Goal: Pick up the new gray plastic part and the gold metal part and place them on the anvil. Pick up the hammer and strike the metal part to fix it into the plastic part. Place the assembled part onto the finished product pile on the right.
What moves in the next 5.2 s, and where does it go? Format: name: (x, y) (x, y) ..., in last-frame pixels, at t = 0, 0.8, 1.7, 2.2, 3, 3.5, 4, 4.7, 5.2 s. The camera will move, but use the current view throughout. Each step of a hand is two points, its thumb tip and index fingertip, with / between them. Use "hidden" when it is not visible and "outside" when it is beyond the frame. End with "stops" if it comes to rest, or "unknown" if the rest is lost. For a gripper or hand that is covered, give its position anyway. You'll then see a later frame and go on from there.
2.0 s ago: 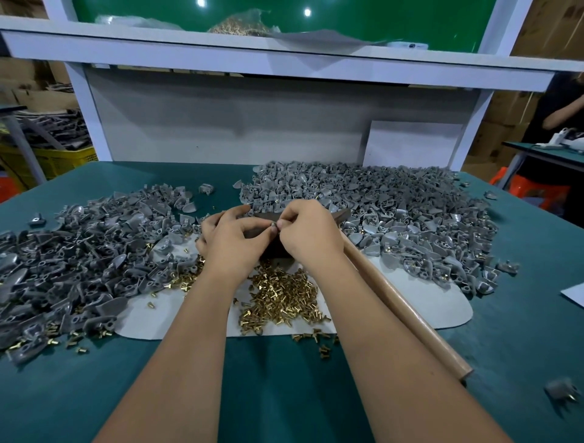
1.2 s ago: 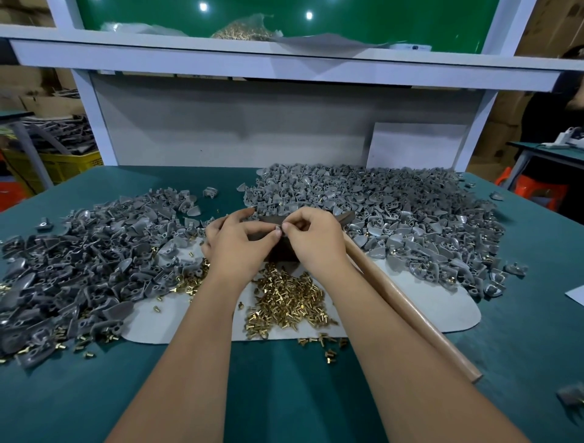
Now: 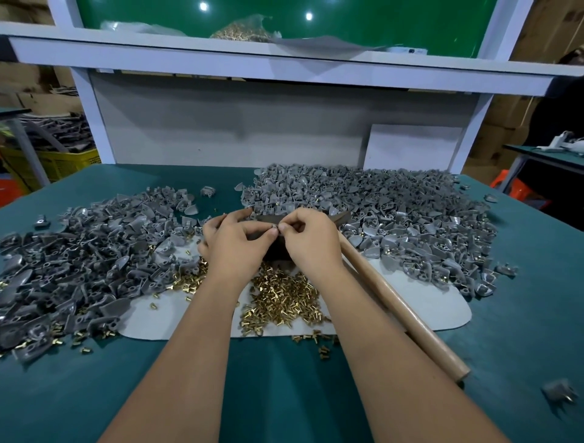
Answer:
hammer with wooden handle: (389, 291) (389, 291) (389, 291) (389, 291) (379, 257) (386, 231) (380, 226) (378, 240) (390, 264)
right hand: (281, 221)/(279, 228) (279, 219)/(280, 228) (278, 222)/(276, 226) (279, 221)/(277, 229) (350, 240)/(361, 242) (338, 217)/(311, 187) (334, 207)/(304, 176) (354, 222)/(342, 189) (321, 210)/(311, 213)

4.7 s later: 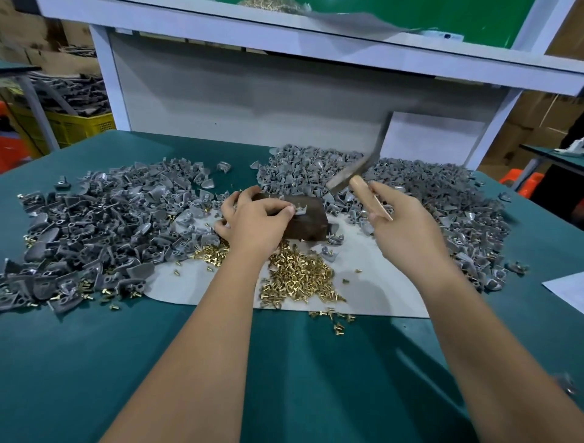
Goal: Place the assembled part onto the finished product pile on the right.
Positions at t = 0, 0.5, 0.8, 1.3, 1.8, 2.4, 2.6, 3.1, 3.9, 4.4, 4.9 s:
hammer with wooden handle: (401, 228) (409, 252) (413, 265) (420, 286) (420, 286) (415, 273) (410, 272) (409, 215) (398, 232) (403, 238) (407, 245)
right hand: (376, 209)/(367, 176) (344, 194)/(333, 197) (298, 196)/(300, 208) (297, 199)/(299, 208) (303, 200)/(303, 207) (380, 220)/(396, 238) (383, 244)/(393, 254) (357, 193)/(338, 158) (351, 208)/(332, 167) (360, 207)/(347, 167) (352, 217)/(329, 183)

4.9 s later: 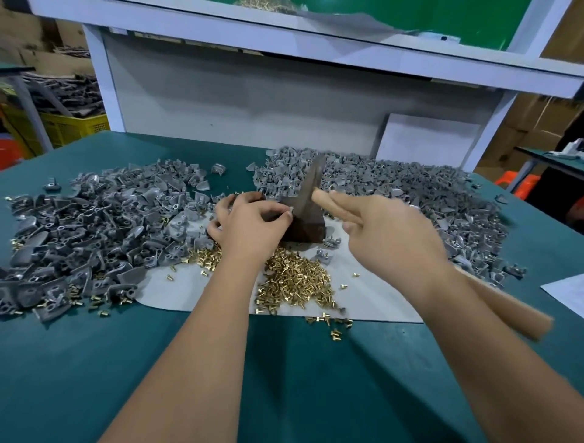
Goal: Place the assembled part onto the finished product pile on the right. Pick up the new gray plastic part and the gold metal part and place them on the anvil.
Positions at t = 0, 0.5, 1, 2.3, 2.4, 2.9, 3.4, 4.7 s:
hammer with wooden handle: (406, 248) (397, 252) (424, 283) stops
gray plastic part: (294, 212) (302, 203) (302, 203) (292, 190) (303, 156) hidden hidden hidden
left hand: (293, 207)/(292, 215) (252, 158)/(255, 188) (310, 179)/(272, 131) (263, 186)/(277, 173) (241, 176)/(259, 165) (257, 222)/(275, 222) (215, 238)/(212, 213) (268, 203)/(295, 197)
right hand: (349, 219)/(326, 184) (372, 231)/(366, 208) (327, 195)/(308, 185) (288, 198)/(296, 185) (303, 158)/(313, 143) (322, 233)/(321, 218) (323, 240)/(317, 238) (291, 260)/(287, 261)

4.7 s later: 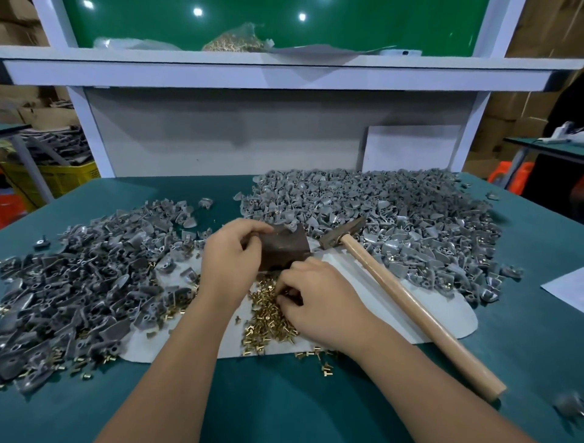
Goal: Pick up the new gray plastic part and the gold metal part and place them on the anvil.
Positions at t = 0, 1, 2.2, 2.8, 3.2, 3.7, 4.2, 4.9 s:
gray plastic part: hidden (257, 232) (261, 235) (269, 241) stops
small gold rivet: hidden hidden (287, 276) (283, 224) (277, 236) (274, 236) stops
left hand: (249, 235)/(274, 227) (253, 226)/(257, 210) (261, 235)/(262, 204) (262, 238)/(262, 212) (270, 240)/(268, 215) (258, 225)/(261, 215) (266, 236)/(269, 237) (271, 239)/(269, 235)
right hand: (277, 292)/(274, 293) (290, 273)/(285, 276) (290, 275)/(284, 278) (287, 220)/(280, 222) (280, 233)/(274, 235) (276, 235)/(271, 239) (277, 236)/(271, 239) (275, 230)/(270, 238)

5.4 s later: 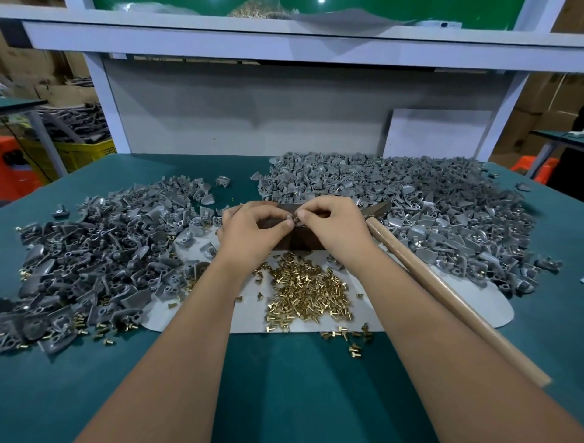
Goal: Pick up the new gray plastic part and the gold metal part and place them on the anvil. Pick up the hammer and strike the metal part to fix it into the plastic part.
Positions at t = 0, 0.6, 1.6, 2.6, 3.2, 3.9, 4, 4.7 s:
hammer with wooden handle: (437, 285) (437, 285) (437, 285) (437, 285) (437, 285) (437, 285) (437, 285) (428, 269)
left hand: (295, 218)/(295, 215) (295, 217)/(296, 212) (296, 218)/(296, 214) (295, 215)/(295, 216) (295, 214)/(293, 218) (283, 197)/(279, 185) (284, 194)/(280, 181) (256, 199)/(219, 152)
right hand: (297, 212)/(292, 215) (294, 211)/(292, 217) (295, 214)/(290, 211) (298, 214)/(295, 217) (298, 211)/(296, 216) (298, 199)/(292, 203) (310, 195)/(302, 193) (389, 233)/(403, 241)

